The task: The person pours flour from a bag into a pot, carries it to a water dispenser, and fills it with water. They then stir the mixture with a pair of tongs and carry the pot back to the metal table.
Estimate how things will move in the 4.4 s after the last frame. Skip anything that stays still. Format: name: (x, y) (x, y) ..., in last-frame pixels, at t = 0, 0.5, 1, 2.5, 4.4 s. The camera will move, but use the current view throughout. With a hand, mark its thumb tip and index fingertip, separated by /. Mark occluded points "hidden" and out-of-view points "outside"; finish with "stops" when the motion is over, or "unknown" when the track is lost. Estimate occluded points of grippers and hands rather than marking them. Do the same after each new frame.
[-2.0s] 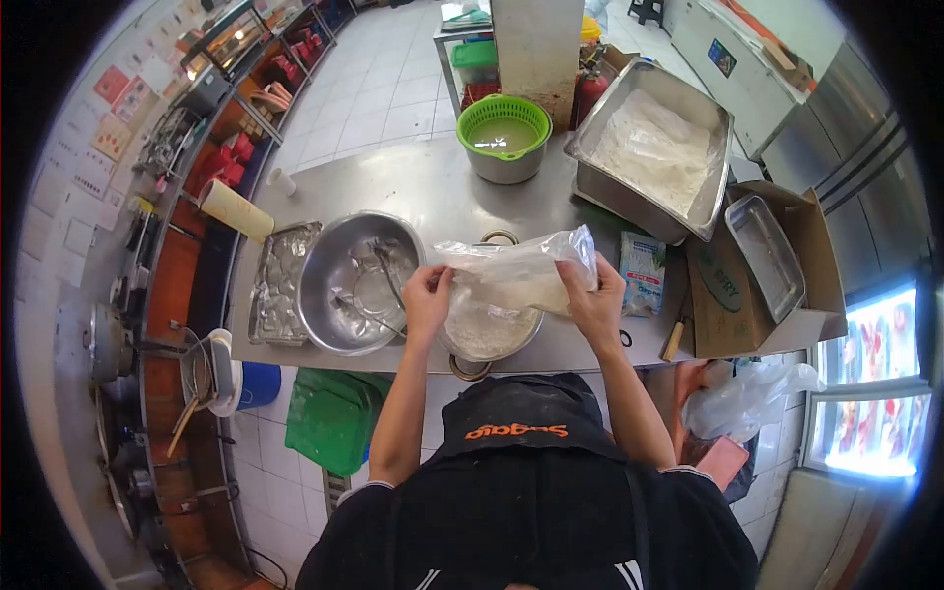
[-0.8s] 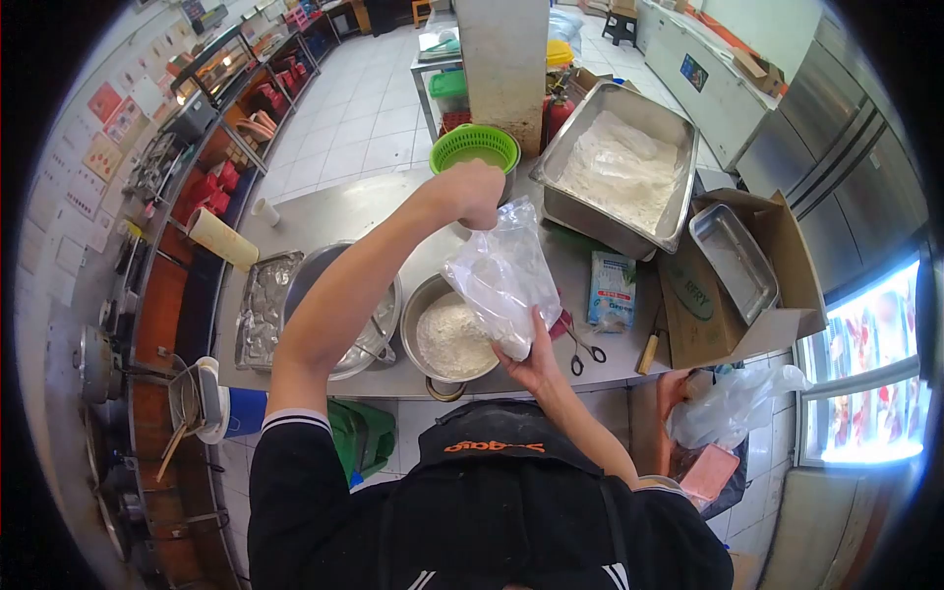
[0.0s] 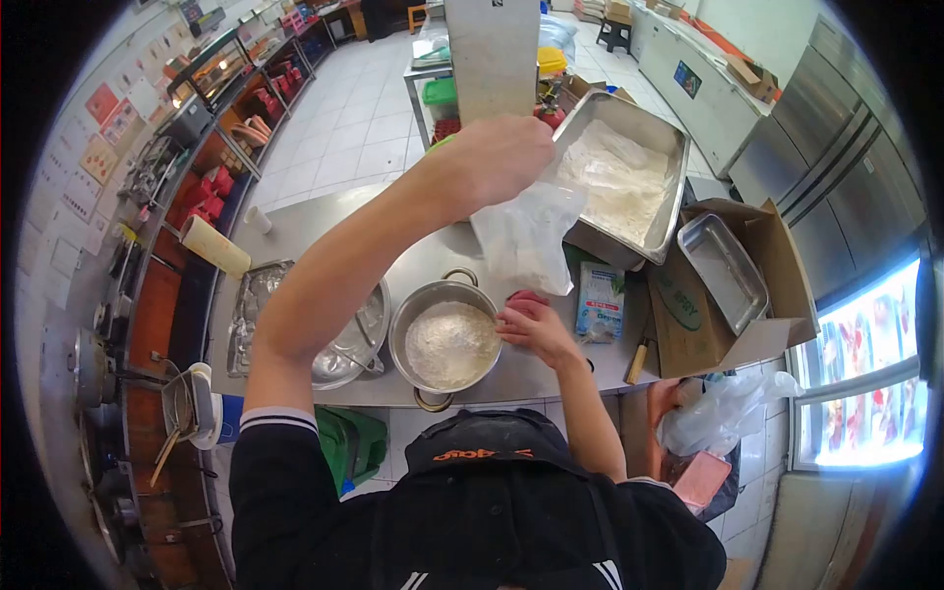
clear plastic flour bag: (527, 236) (561, 254) (541, 268) hidden hidden
steel two-handled pot: (447, 336) (446, 334) (432, 367) (188, 534) (233, 112)
left hand: (520, 164)/(518, 169) (576, 289)/(582, 272) (436, 526)/(451, 522) outside (226, 200)/(226, 203)
right hand: (510, 302)/(504, 300) (486, 372)/(490, 368) (468, 395)/(468, 393) (220, 533)/(228, 531) (243, 132)/(247, 135)

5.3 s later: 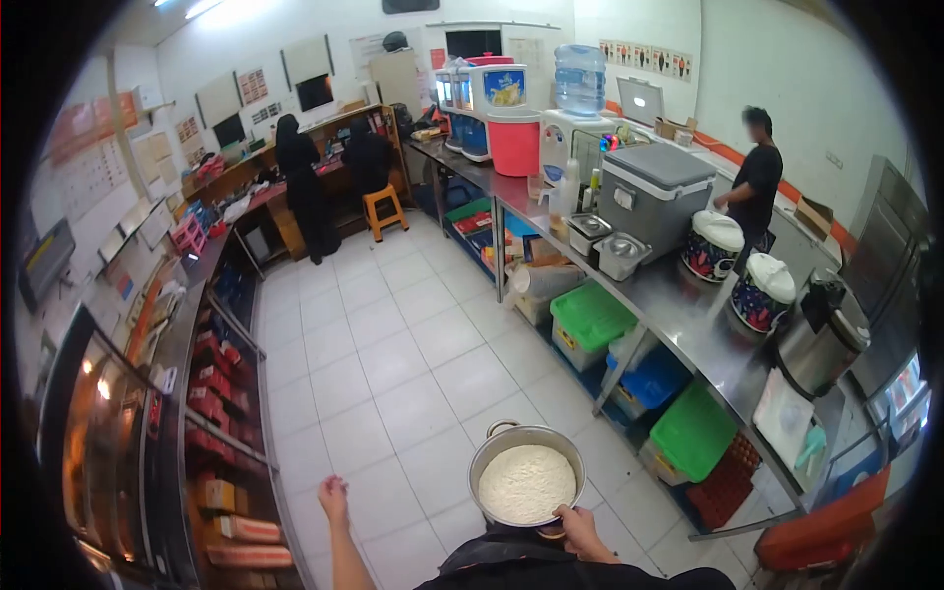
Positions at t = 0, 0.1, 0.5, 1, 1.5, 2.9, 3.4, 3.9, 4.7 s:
steel two-handled pot: (527, 476) (515, 423) (493, 278) (499, 194) (518, 159) (546, 150) stops
small clear plastic cup with drink: (535, 187) (535, 187) (535, 187) (535, 187) (534, 175) (502, 164) stops
left hand: (335, 476)/(337, 472) (354, 463)/(355, 462) (393, 361)/(395, 363) (511, 177)/(508, 170) (532, 168)/(532, 163) (559, 133)/(557, 137) (548, 131)/(550, 128) (529, 151)/(530, 157) (528, 154)/(525, 161)
right hand: (559, 506)/(556, 504) (543, 451)/(540, 452) (504, 295)/(505, 303) (503, 202)/(503, 208) (508, 160)/(510, 165) (547, 155)/(546, 159) (549, 160)/(548, 164) (553, 156)/(550, 164) (544, 157)/(549, 160)

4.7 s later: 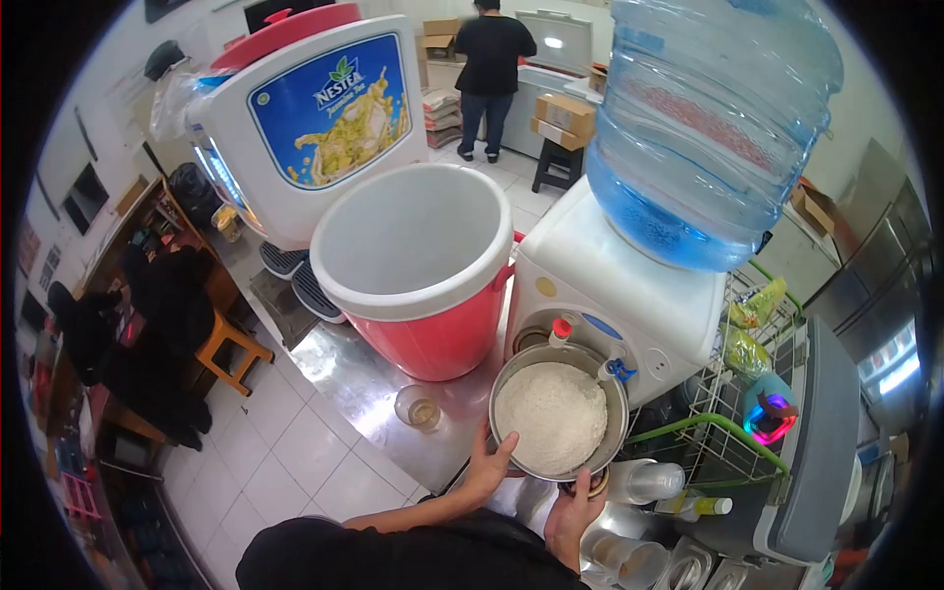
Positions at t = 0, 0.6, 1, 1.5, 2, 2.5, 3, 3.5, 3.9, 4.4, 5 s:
right hand: (582, 468)/(595, 466) (599, 466)/(596, 469) stops

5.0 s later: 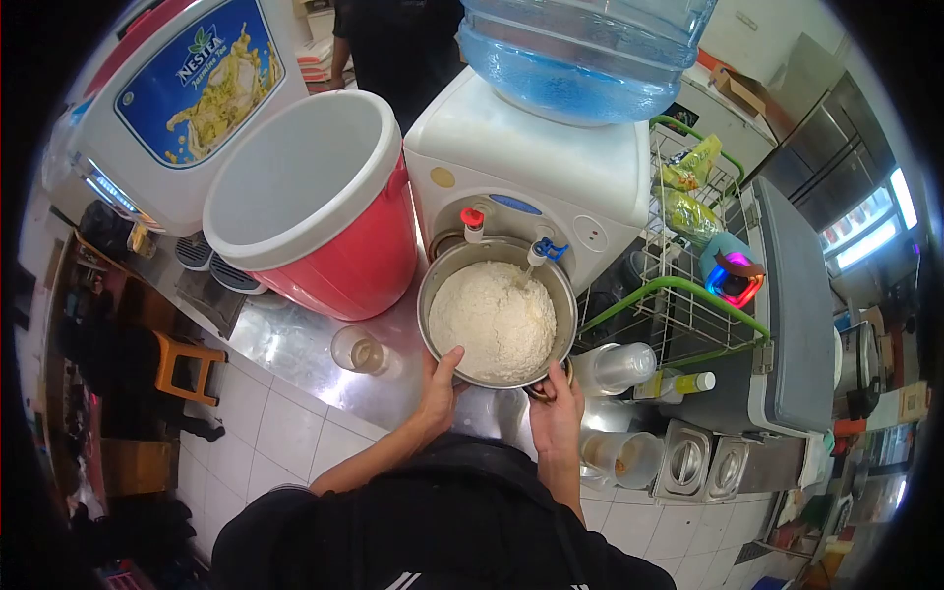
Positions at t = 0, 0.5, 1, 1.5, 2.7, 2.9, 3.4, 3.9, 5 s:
steel two-handled pot: (497, 311) (496, 311) (497, 310) (493, 312) (486, 377) stops
left hand: (456, 344)/(447, 333) (456, 347)/(443, 329) (457, 348)/(441, 328) (457, 349)/(442, 329) (443, 427)/(439, 409) (452, 453)/(451, 445) (531, 554)/(523, 555) (725, 523)/(723, 523) (812, 487)/(811, 486)
right hand: (558, 362)/(555, 362) (565, 279)/(581, 260) (558, 250)/(568, 242) (544, 242)/(549, 230) (535, 447)/(537, 436) (496, 522)/(492, 512) outside outside (868, 493)/(864, 494)

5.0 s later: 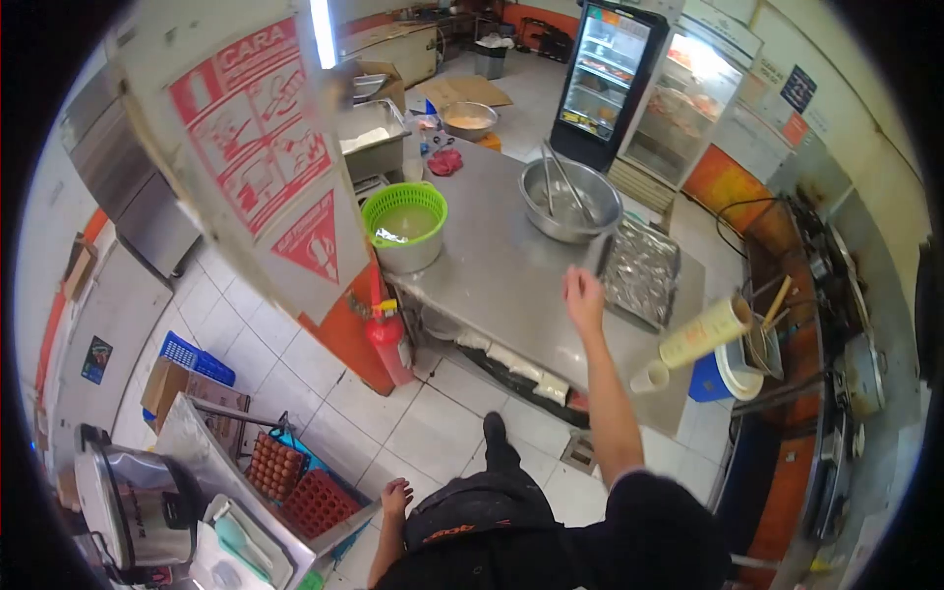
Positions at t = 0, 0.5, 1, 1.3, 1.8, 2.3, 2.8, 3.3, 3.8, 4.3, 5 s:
metal tongs: (561, 180) (555, 252) (527, 436) outside outside hidden hidden hidden hidden hidden hidden
left hand: (400, 483)/(402, 478) (473, 519)/(477, 522) unknown
right hand: (569, 270)/(567, 282) (521, 171)/(536, 162) unknown

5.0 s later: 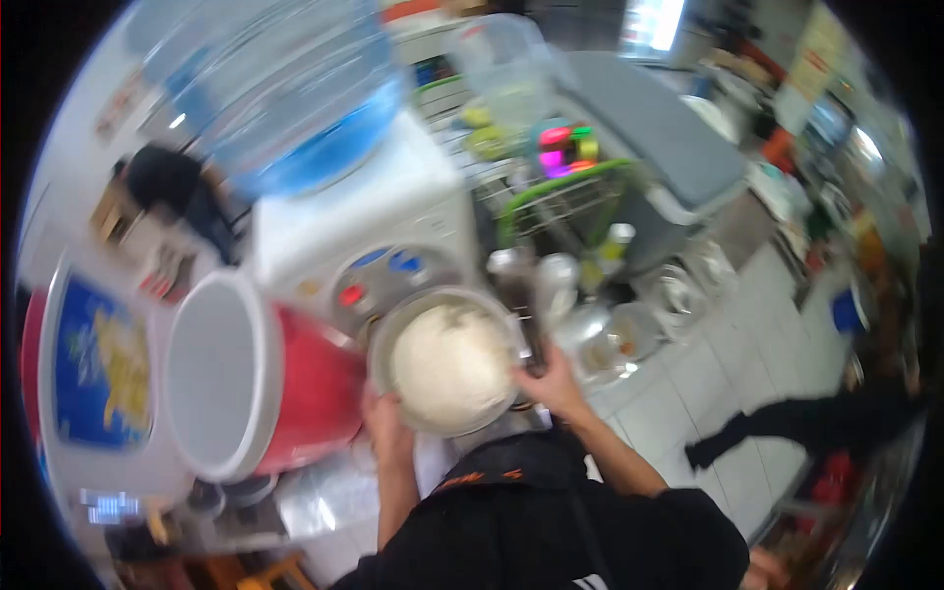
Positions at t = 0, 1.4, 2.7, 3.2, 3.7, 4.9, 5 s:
steel two-handled pot: (447, 360) (440, 348) (424, 348) (423, 349) (426, 347) (436, 335) (436, 335)
metal tongs: (521, 313) (483, 301) (486, 302) (484, 307) (504, 327) (486, 318) (485, 325)
left hand: (392, 392)/(381, 366) (420, 260)/(410, 269) (396, 384)/(372, 378) (408, 404)/(415, 386) (422, 396)/(428, 381) (442, 388)/(421, 386) (441, 388)/(421, 386)
right hand: (504, 368)/(521, 342) (499, 351)/(514, 336) (500, 356)/(514, 342) (493, 353)/(511, 333) (516, 337)/(540, 319) (462, 327)/(470, 327) (457, 330)/(464, 329)

